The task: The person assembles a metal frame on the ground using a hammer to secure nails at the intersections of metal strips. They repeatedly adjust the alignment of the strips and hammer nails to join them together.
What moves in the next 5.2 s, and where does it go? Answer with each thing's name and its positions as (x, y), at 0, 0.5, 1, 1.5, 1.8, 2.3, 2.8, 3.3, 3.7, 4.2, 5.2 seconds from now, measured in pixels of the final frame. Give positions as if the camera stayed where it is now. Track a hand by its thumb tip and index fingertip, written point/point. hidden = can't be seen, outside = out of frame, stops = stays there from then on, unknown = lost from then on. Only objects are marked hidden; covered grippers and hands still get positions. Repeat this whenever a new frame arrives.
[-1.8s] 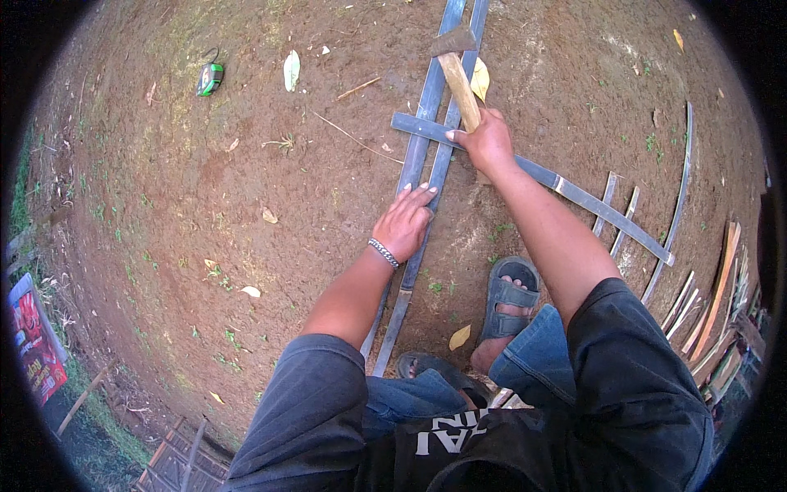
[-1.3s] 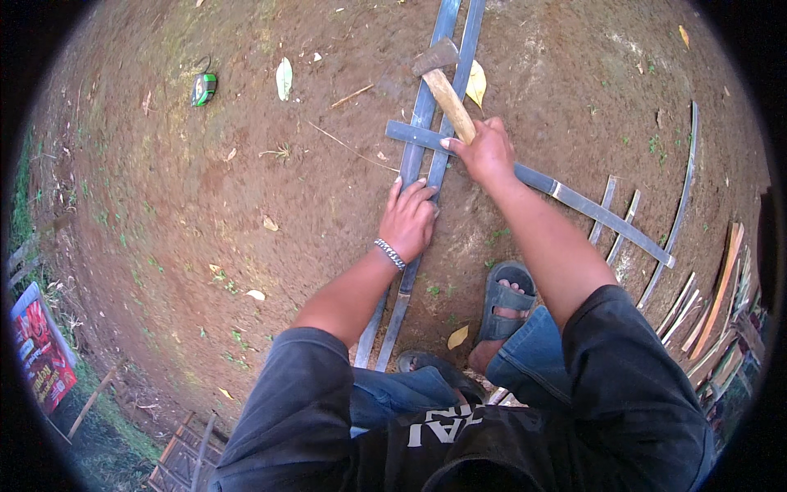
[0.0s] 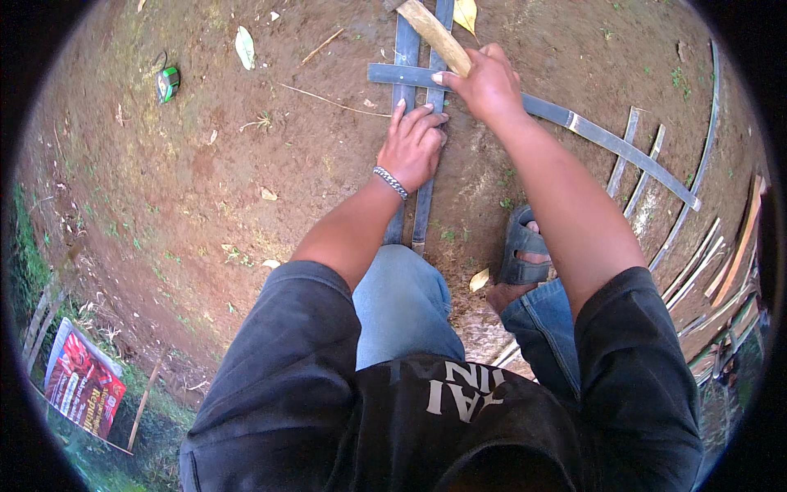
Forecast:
wooden-handled hatchet: (437, 37) (439, 36) (470, 30) (455, 32) (457, 32) (454, 30) (457, 34) (496, 115) (487, 119) (491, 114) (504, 47)
left hand: (437, 145)/(439, 140) (432, 87)/(429, 85) (439, 87)/(436, 87) stops
right hand: (439, 80)/(467, 61) (445, 79)/(465, 60) (462, 81)/(478, 62) (450, 81)/(461, 66) (451, 81)/(462, 67) (448, 80)/(461, 66) (453, 83)/(467, 66) (506, 162)/(514, 132) (506, 161)/(510, 128) (506, 161)/(506, 126) (491, 85)/(508, 61)

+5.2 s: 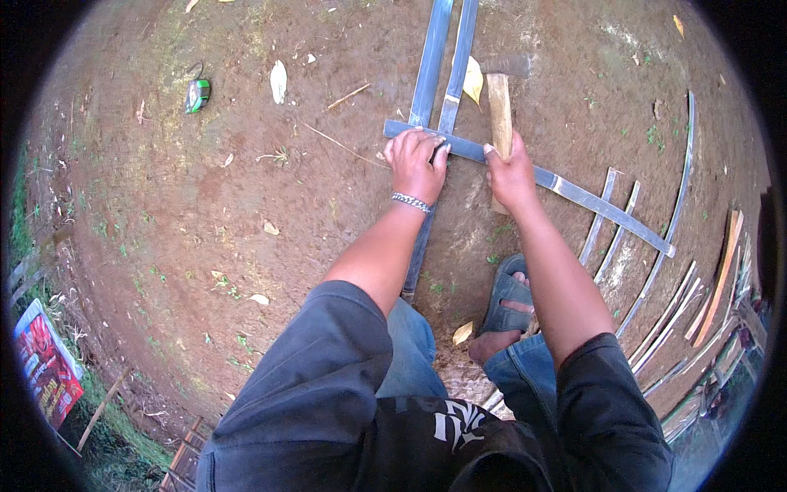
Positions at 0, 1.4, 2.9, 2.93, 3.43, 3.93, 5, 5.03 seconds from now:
wooden-handled hatchet: (500, 114) (582, 131) (498, 138) (500, 135) (504, 132) (507, 135) (530, 159) (539, 162)
left hand: (444, 150)/(438, 141) (530, 144)/(516, 109) (544, 143)/(530, 108) (544, 143)/(531, 108) (539, 141)/(530, 108) (542, 141)/(529, 108) (537, 145)/(533, 114) (538, 145)/(533, 113)
right hand: (486, 148)/(502, 128) (555, 155)/(558, 149) (543, 150)/(532, 131) (544, 150)/(533, 131) (550, 146)/(532, 125) (550, 142)/(532, 124) (559, 142)/(532, 123) (558, 141)/(531, 122)

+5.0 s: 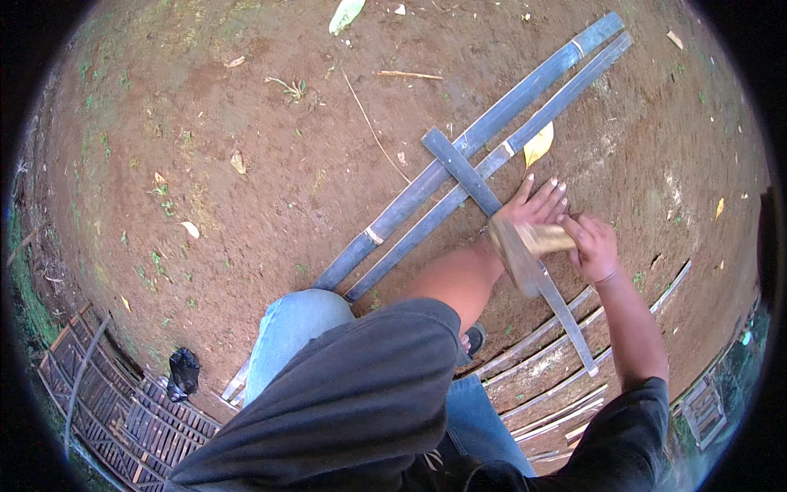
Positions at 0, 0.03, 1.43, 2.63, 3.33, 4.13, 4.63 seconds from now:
wooden-handled hatchet: (535, 242) (541, 251) (504, 269) (519, 246) (520, 241) (484, 220) (564, 387)
left hand: (548, 233)/(563, 204) (548, 233)/(563, 203) (473, 223)/(493, 182) (446, 201)/(460, 150) unknown
right hand: (569, 243)/(560, 216) (568, 242)/(559, 214) (470, 290)/(478, 281) (473, 278)/(502, 266) (475, 273)/(499, 261) (477, 270)/(497, 252) (543, 420)/(559, 409)

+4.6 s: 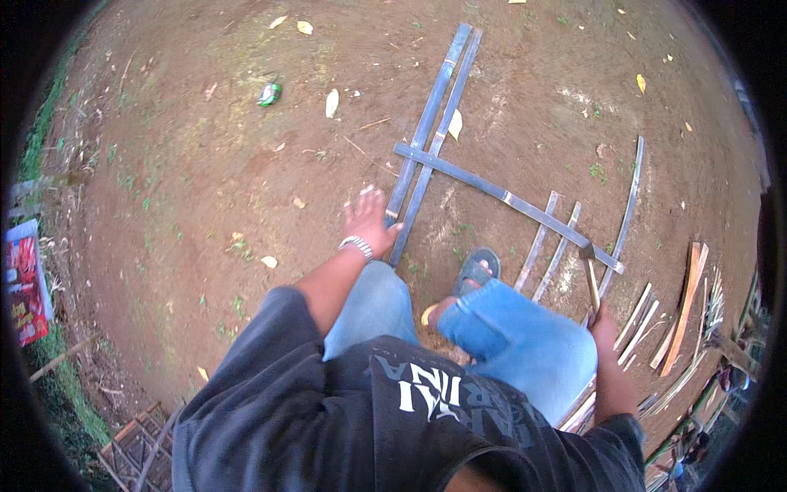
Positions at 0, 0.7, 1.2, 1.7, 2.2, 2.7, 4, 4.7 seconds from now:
wooden-handled hatchet: (592, 280) (670, 306) (452, 245) (120, 408) (145, 407) (166, 444) (151, 434) (147, 422)
left hand: (401, 221)/(378, 189) (343, 437)/(335, 421) outside/(400, 488) outside (287, 476)/(313, 462) (178, 391)/(199, 364) (167, 215)/(179, 205) (116, 384)/(123, 380)
right hand: (592, 319)/(601, 303) (666, 355)/(669, 336) (555, 268)/(565, 227) (117, 387)/(107, 370) (115, 369)/(113, 363) (147, 416)/(150, 417) (142, 408)/(148, 410) (135, 397)/(137, 394)

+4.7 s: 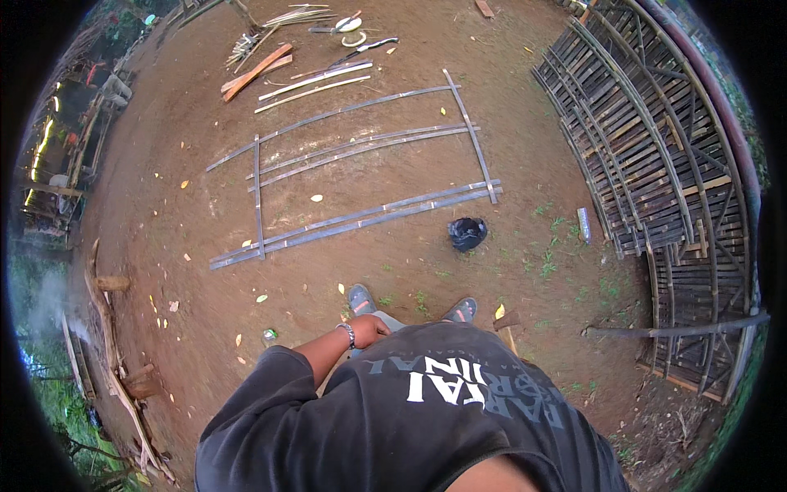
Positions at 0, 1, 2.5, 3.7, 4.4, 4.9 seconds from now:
wooden-handled hatchet: (509, 335) (561, 239) hidden (509, 144) stops
long dark bamboo strip: (359, 150) (359, 150) (392, 149) (384, 162) (389, 192) (396, 189)
left hand: (386, 341)/(388, 339) (452, 275)/(456, 276) (497, 234)/(486, 234) (493, 238)/(484, 241) stops
right hand: (501, 360)/(509, 363) (568, 288)/(564, 287) (479, 135)/(474, 130) (446, 159)/(439, 154) (452, 179)/(445, 175) (453, 182)/(446, 178)

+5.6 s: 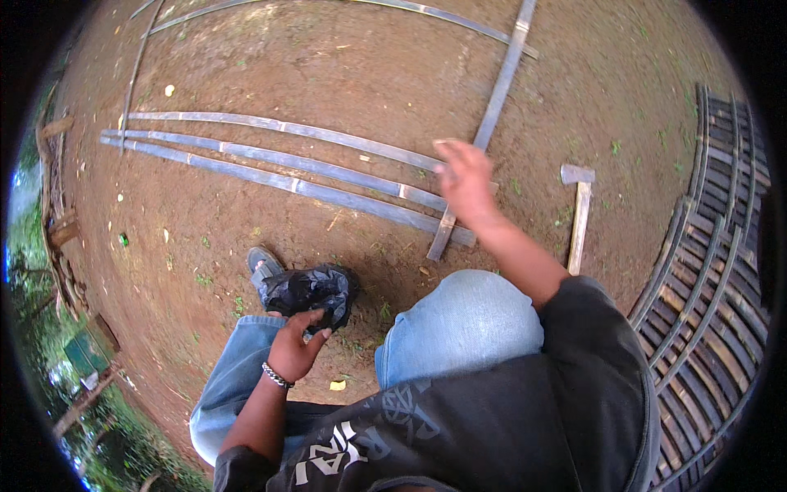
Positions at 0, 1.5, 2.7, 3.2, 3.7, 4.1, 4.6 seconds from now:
long dark bamboo strip: (283, 127) (303, 136) (302, 137) (301, 138) (298, 139) (280, 134) (260, 130)
left hand: (326, 333)/(320, 316) (387, 211)/(403, 166) (392, 225)/(403, 168) (395, 229)/(404, 169) (405, 237)/(407, 171) unknown
right hand: (441, 170)/(438, 148) (489, 206)/(491, 194) (487, 209)/(491, 196) (488, 210)/(492, 198) (486, 216)/(492, 198) (434, 186)/(433, 152) (420, 198)/(418, 161)

